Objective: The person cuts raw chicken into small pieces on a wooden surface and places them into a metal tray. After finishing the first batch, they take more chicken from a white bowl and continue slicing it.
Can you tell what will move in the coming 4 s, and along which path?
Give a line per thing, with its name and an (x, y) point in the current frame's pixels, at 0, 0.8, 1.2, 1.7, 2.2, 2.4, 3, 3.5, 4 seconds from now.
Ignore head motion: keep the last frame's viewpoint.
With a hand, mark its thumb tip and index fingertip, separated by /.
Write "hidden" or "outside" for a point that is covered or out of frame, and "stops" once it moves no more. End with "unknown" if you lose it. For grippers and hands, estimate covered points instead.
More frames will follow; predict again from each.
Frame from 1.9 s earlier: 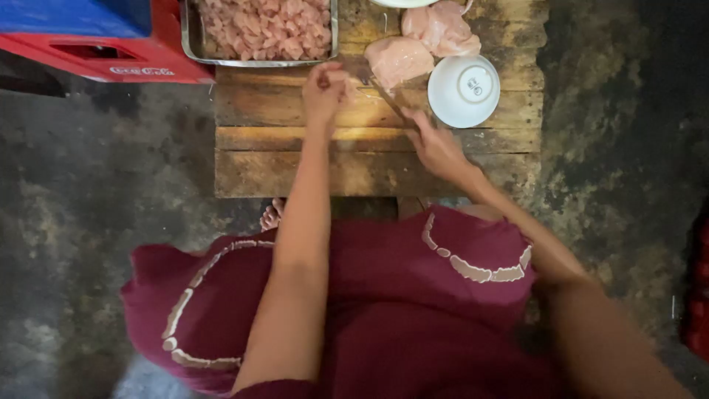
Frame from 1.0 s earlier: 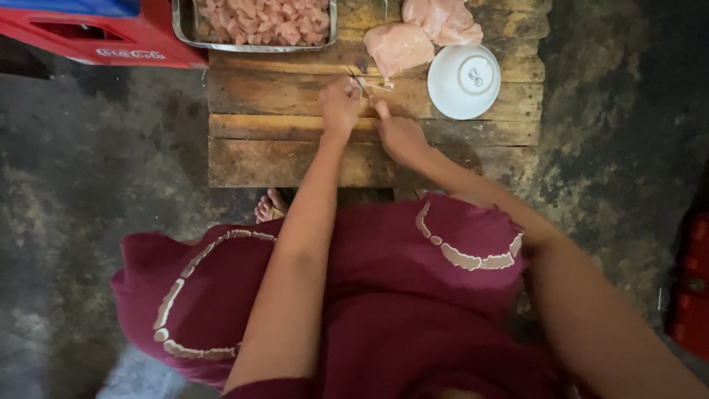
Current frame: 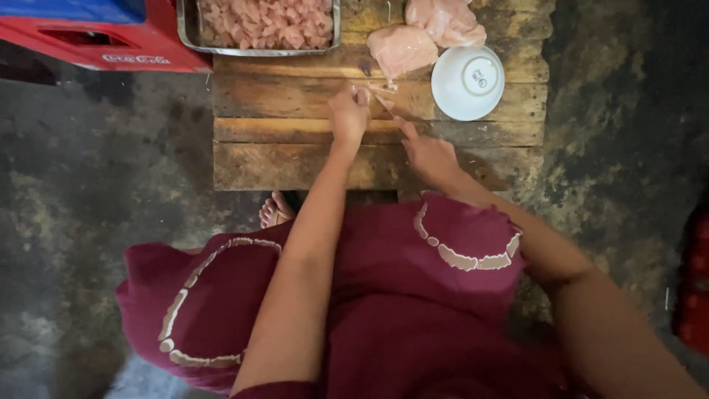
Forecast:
kitchen knife with dark handle: (389, 111) (375, 103) (390, 112) (373, 101) (378, 104) (369, 94) (364, 105) (385, 102) (390, 116)
small raw chicken strip: (361, 93) (360, 90) (361, 94) (361, 95) (364, 95) (365, 93) (357, 95) (358, 91) (346, 94)
left hand: (361, 90)/(358, 96) (357, 90)/(353, 88) (350, 89)/(347, 86) (354, 88)/(346, 86) (358, 96)/(356, 94) (356, 100)/(355, 91) (351, 96)/(348, 93) (355, 92)/(353, 93) (335, 89)/(335, 85)
right hand: (405, 143)/(401, 118) (396, 135)/(384, 107) (405, 144)/(399, 121) (388, 132)/(384, 109) (392, 137)/(388, 113) (383, 126)/(379, 105) (391, 132)/(375, 109) (398, 132)/(395, 111) (404, 147)/(399, 126)

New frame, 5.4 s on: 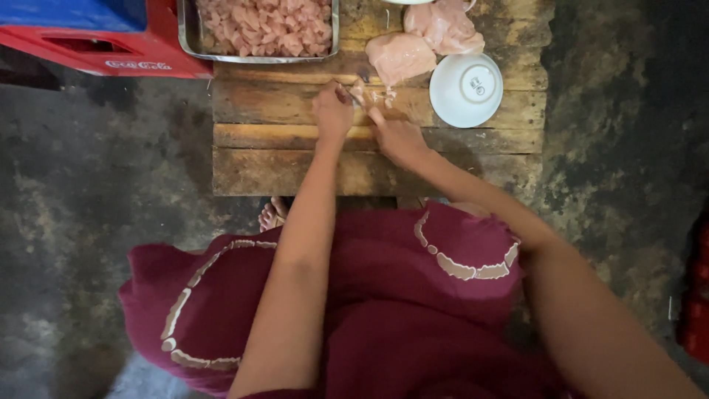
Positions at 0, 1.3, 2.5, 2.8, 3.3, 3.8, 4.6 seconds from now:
kitchen knife with dark handle: (362, 105) (396, 131) (440, 128) (437, 96) (394, 50) (420, 116) (407, 90)
small raw chicken strip: (354, 93) (379, 101) (353, 65) (275, 18) hidden hidden hidden
raw chicken slice: hidden hidden hidden hidden (387, 56) (384, 52) (366, 55)
left hand: (345, 94)/(344, 95) (336, 86)/(337, 84) (365, 67)/(361, 53) (294, 36)/(290, 14) (381, 62)/(382, 42) (395, 55)/(384, 49) (358, 38)/(342, 43)
right hand: (377, 131)/(372, 111) (410, 153)/(410, 131) (455, 158)/(451, 134) (446, 120)/(448, 94) (402, 76)/(404, 53) (434, 149)/(437, 129) (418, 113)/(422, 97)

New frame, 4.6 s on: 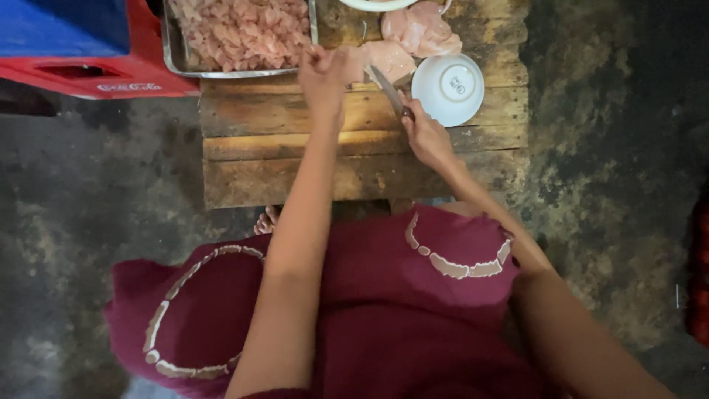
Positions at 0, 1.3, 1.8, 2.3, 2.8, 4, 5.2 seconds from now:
kitchen knife with dark handle: (393, 96) (386, 105) (380, 114) (365, 98) (372, 116) (378, 113) (371, 108)
raw chicken slice: (351, 65) (362, 88) (362, 89) (362, 91) (360, 92) stops
left hand: (342, 50)/(327, 56) (357, 93)/(355, 81) (356, 90)/(350, 82) (352, 92)/(350, 86) (344, 93)/(341, 83) (352, 96)/(351, 95) (353, 95)/(349, 96)
right hand: (406, 118)/(409, 103) (399, 132)/(398, 109) (393, 141)/(392, 120) (390, 137)/(383, 113) (393, 151)/(389, 126) (406, 145)/(390, 117) (398, 140)/(381, 116)

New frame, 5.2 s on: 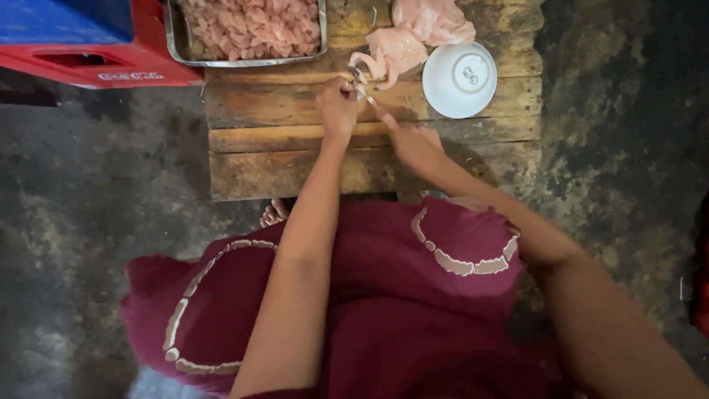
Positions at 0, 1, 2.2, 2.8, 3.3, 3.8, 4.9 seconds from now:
kitchen knife with dark handle: (371, 101) (376, 110) (404, 121) (419, 119) (426, 121) (401, 106) (392, 117)
raw chicken slice: (358, 90) (356, 93) (340, 81) (362, 90) (282, 14) hidden hidden
curled raw chicken strip: (364, 61) (364, 61) (364, 61) (364, 61) (364, 61) (352, 80) (357, 87)
left hand: (352, 88)/(348, 88) (350, 92)/(347, 92) (348, 81)/(349, 79) (368, 102)/(365, 96) (307, 32)/(294, 12) (355, 83)/(346, 72) (341, 88)/(343, 82)
right hand: (399, 134)/(381, 110) (393, 141)/(389, 118) (420, 143)/(415, 117) (435, 147)/(434, 122) (438, 149)/(441, 125) (415, 134)/(413, 108) (408, 146)/(405, 122)

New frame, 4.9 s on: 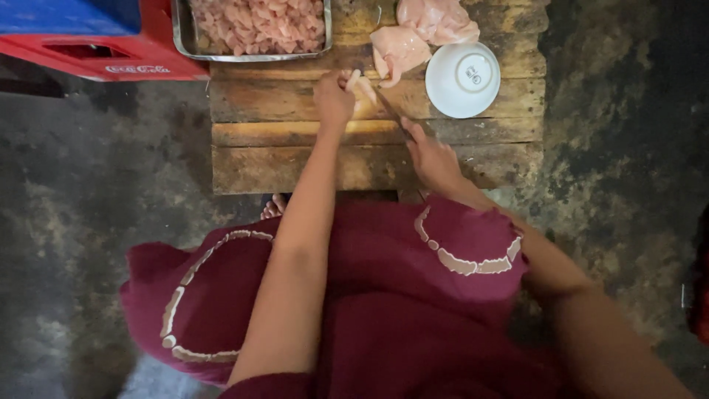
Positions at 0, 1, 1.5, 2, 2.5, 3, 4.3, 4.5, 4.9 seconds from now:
kitchen knife with dark handle: (394, 114) (362, 96) (364, 106) (371, 109) (382, 128) (379, 99) (372, 99) (376, 101) (366, 100)
left hand: (344, 85)/(346, 79) (349, 90)/(348, 90) (349, 97)/(347, 96) (348, 95)/(343, 97) (335, 86)/(338, 77) (364, 90)/(361, 89) (353, 89)/(350, 86) stops
right hand: (410, 144)/(407, 119) (386, 128)/(373, 104) (387, 139)/(378, 111) (392, 140)/(387, 114) (402, 155)/(396, 133) (410, 145)/(394, 111) (401, 138)/(382, 106) (402, 137)/(388, 110) (382, 126)/(382, 107)

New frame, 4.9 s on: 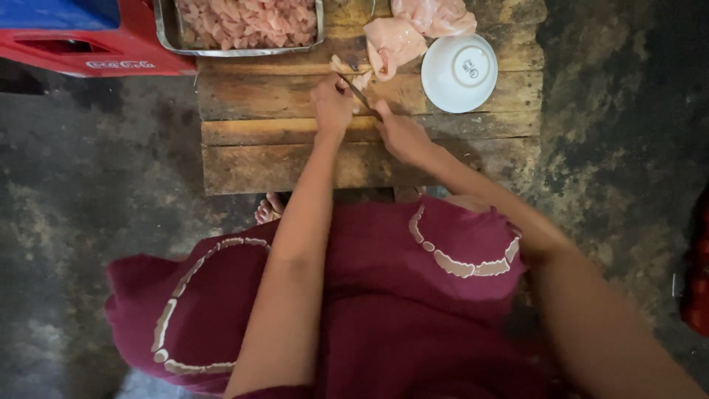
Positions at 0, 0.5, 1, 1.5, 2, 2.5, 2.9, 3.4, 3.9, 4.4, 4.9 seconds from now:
kitchen knife with dark handle: (362, 99) (422, 120) (425, 117) (424, 120) (406, 113) (370, 95) (380, 117) (392, 84) (365, 77) (373, 84) (374, 91)
curled raw chicken strip: (352, 79) (359, 77) (357, 110) (263, 5) hidden hidden hidden hidden hidden hidden hidden
thin raw chicken scrap: hidden hidden hidden (380, 61) (352, 76) (345, 75) (331, 74) (348, 73) (354, 65) (353, 64) (354, 71)
left hand: (344, 86)/(342, 87) (348, 67)/(340, 58) (359, 110)/(358, 104) (296, 22)/outside (350, 70)/(353, 66) (349, 76)/(345, 74) (331, 72)/(331, 68) (348, 70)/(342, 68) (352, 74)/(349, 72) stops
right hand: (379, 125)/(378, 107) (431, 149)/(432, 125) (432, 147)/(437, 124) (431, 150)/(435, 126) (415, 144)/(417, 120) (385, 124)/(381, 101) (400, 150)/(397, 124) (404, 112)/(405, 86) (387, 106)/(379, 90) (399, 120)/(384, 88) (402, 124)/(383, 92)

